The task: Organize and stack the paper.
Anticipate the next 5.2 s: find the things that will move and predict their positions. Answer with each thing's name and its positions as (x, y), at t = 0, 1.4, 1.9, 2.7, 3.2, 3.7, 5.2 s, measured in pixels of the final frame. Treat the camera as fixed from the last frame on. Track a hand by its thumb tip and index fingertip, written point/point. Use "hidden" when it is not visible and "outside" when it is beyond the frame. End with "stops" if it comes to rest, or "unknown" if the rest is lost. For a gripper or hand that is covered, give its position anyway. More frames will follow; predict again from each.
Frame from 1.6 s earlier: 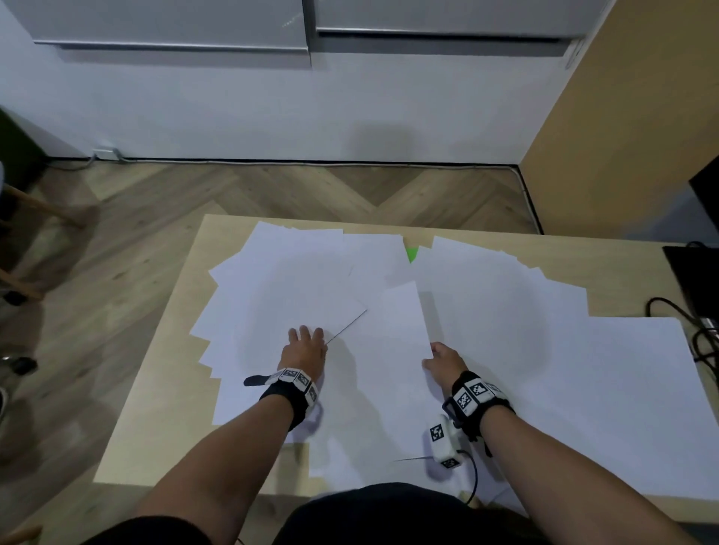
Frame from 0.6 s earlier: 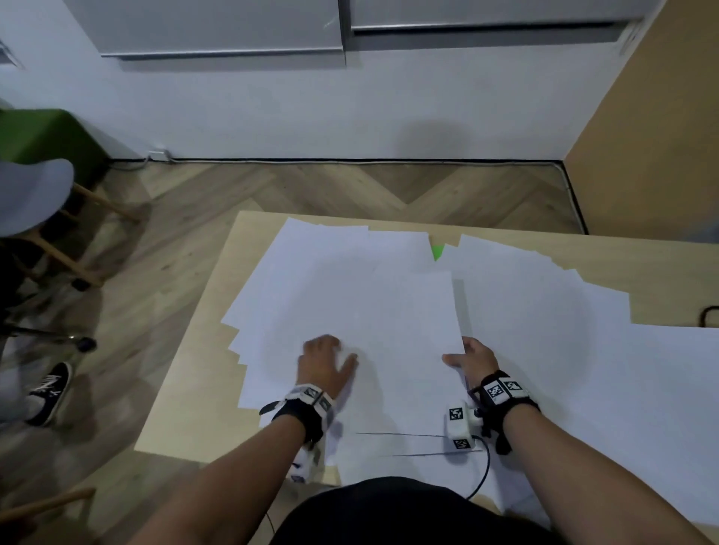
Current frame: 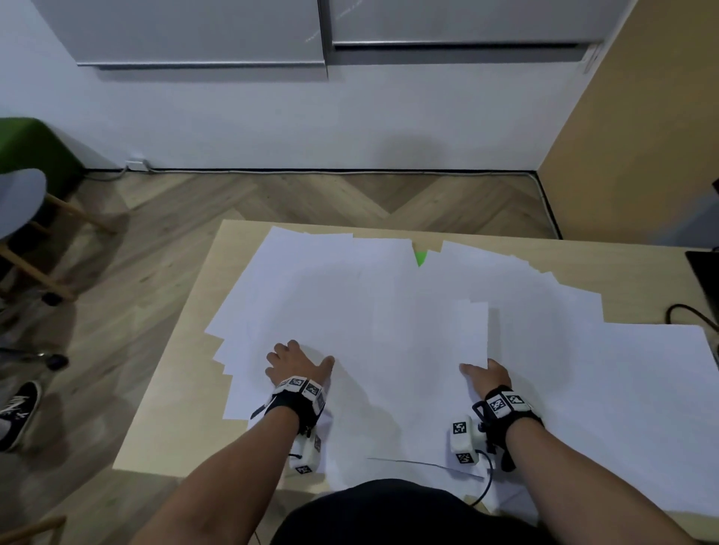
stack of white paper sheets: (427, 382) (416, 375) (398, 364) (395, 365) (380, 375) (380, 382) (414, 379)
left hand: (332, 358)/(296, 349) (354, 342)/(354, 339) (366, 333)/(360, 331) (285, 346)/(239, 343) (282, 346)/(254, 344) (321, 369)/(326, 359) (323, 356)/(297, 331)
right hand: (461, 364)/(476, 366) (460, 371)/(469, 369) (404, 343)/(438, 344) (424, 364)/(432, 353) (434, 381)/(436, 369) (427, 379)/(430, 366) (434, 367)/(446, 361)

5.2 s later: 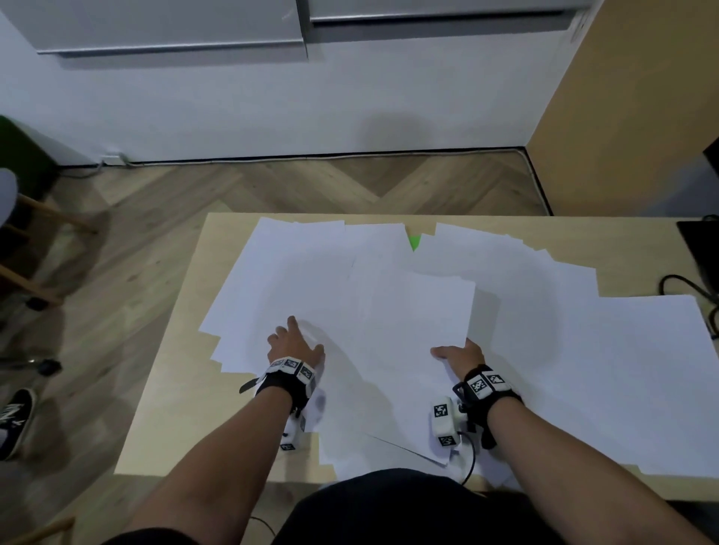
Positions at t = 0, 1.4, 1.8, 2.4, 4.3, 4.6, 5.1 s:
stack of white paper sheets: (413, 365) (380, 352) (385, 355) (395, 365) (377, 355) (377, 353) (393, 350)
left hand: (321, 348)/(293, 324) (261, 323)/(241, 323) (240, 312)/(223, 312) (229, 268)/(216, 270) (312, 370)/(273, 379) (324, 374)/(290, 378) (351, 362)/(315, 356)
right hand: (434, 351)/(445, 345) (417, 343)/(420, 339) (422, 345)/(425, 342) (426, 351)/(429, 342) (464, 321)/(454, 335) (421, 333)/(428, 344) (425, 327)/(436, 333)

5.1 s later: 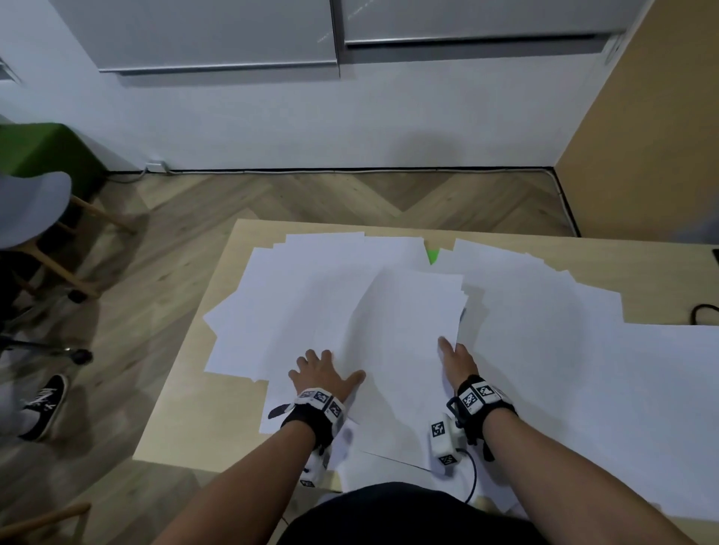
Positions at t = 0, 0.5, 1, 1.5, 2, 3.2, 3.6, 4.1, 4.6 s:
stack of white paper sheets: (404, 362) (408, 346) (401, 314) (410, 263) (410, 276) (411, 276) (419, 270) (413, 276) (414, 278)
left hand: (363, 370)/(328, 362) (366, 324)/(331, 311) (364, 305)/(358, 290) (368, 275)/(361, 257) (369, 291)/(369, 273) (362, 271)/(353, 252) (366, 271)/(360, 247) (358, 266)/(356, 246) (360, 276)/(360, 256)
right hand: (438, 341)/(449, 348) (445, 353)/(454, 347) (441, 307)/(447, 295) (447, 278)/(451, 271) (443, 295)/(448, 286) (438, 280)/(448, 261) (447, 270)/(458, 252) (451, 268)/(454, 254) (453, 276)/(456, 267)

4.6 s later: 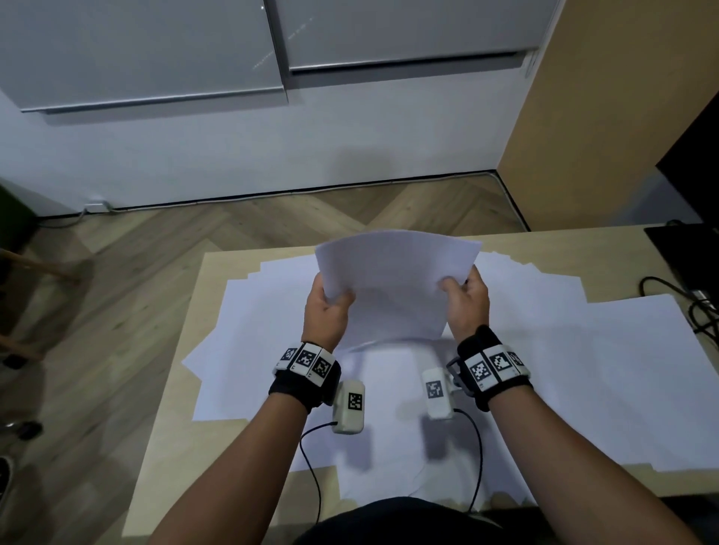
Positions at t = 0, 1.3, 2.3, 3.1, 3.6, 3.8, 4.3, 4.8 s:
stack of white paper sheets: (395, 289) (607, 371) (618, 384) (636, 382) stops
second stack of white paper sheets: hidden hidden hidden (369, 398) (332, 397) (319, 389) (312, 384) (307, 382)
left hand: (352, 295)/(349, 275) (600, 379)/(583, 367) (611, 366)/(581, 349) (330, 374)/(306, 373) (307, 377)/(259, 370) (283, 360)/(237, 360) (264, 371)/(228, 375) (255, 376)/(222, 368)
right hand: (441, 282)/(441, 274) (709, 376)/(703, 361) (703, 379)/outside (423, 365)/(446, 339) (373, 368)/(422, 351) (364, 367)/(415, 348) (357, 374)/(397, 349) (352, 389)/(381, 365)

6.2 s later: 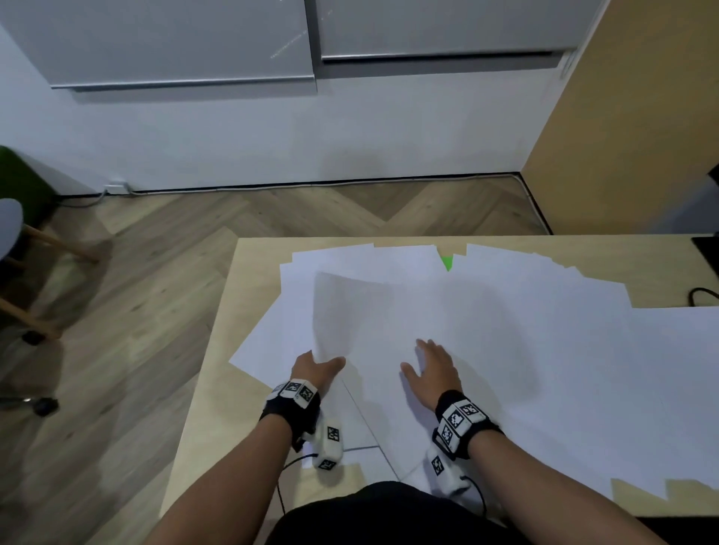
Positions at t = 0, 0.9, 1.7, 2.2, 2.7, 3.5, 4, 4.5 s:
second stack of white paper sheets: (373, 365) (353, 364) (338, 349) (354, 355) (359, 355) (324, 323) (353, 389) (369, 389)
left hand: (345, 361)/(334, 362) (333, 365)/(320, 367) (313, 341)/(312, 342) (330, 364)/(320, 360) (339, 355)/(329, 342) (299, 301)/(285, 276) (294, 369)/(286, 361) (324, 391)/(315, 374)
right hand: (404, 363)/(420, 341) (385, 387)/(418, 346) (388, 372)/(418, 344) (367, 378)/(391, 345) (382, 373)/(406, 344) (408, 357)/(416, 350) (425, 355)/(428, 359) (431, 349)/(431, 355)

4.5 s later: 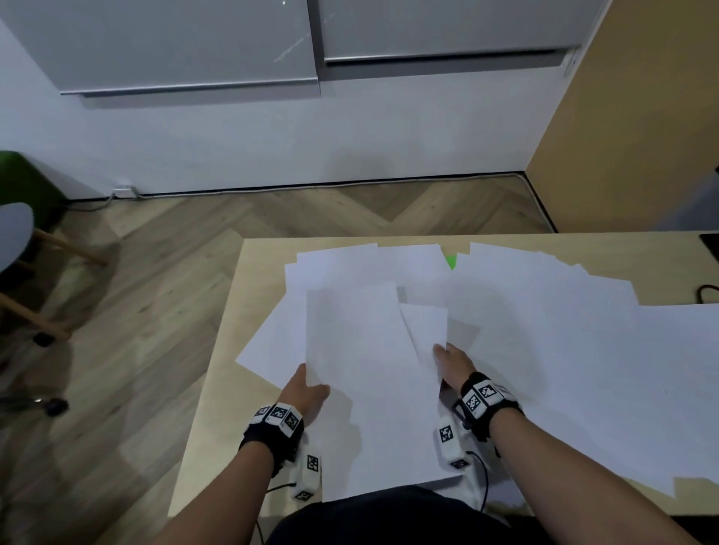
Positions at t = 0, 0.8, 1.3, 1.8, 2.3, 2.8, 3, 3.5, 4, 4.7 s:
second stack of white paper sheets: (374, 388) (379, 380) (398, 286) (414, 297) (394, 276) (384, 297) (392, 294) (390, 294) (393, 362) (400, 386)
loose white paper sheet: (281, 346) (281, 346) (281, 346) (281, 346) (281, 346) (281, 346) (281, 346) (281, 346) (281, 346) (278, 314)
left hand: (330, 389)/(321, 372) (348, 388)/(348, 362) (348, 303)/(344, 288) (364, 336)/(373, 324) (342, 313)/(338, 292) (349, 300)/(340, 287) (349, 308)/(341, 292) (359, 327)/(354, 312) (328, 348)/(324, 345) (303, 342)/(269, 343)
right hand: (436, 347)/(436, 353) (402, 373)/(406, 354) (432, 307)/(438, 289) (438, 326)/(432, 290) (430, 290)/(443, 258) (425, 287)/(437, 266) (427, 293)/(440, 274) (412, 314)/(420, 303) (419, 348)/(425, 339) (428, 373)/(434, 368)

